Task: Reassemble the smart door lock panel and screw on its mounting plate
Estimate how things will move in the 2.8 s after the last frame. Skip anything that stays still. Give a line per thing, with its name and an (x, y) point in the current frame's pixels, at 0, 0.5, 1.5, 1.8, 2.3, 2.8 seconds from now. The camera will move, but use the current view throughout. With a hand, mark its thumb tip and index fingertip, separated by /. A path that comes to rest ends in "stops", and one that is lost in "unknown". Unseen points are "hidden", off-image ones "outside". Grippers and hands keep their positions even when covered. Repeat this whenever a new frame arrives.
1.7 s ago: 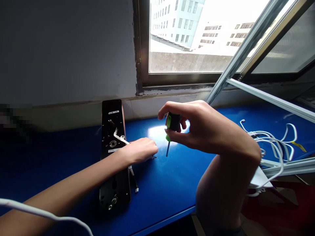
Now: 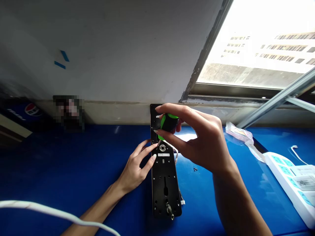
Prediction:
green and black screwdriver: (168, 125) (168, 131) (170, 129) (170, 128) (173, 128) (172, 130)
right hand: (163, 130)/(157, 113) (154, 136)/(156, 124) (165, 135)/(156, 118) (167, 134)/(155, 112) (165, 131)/(160, 119) (169, 136)/(158, 116)

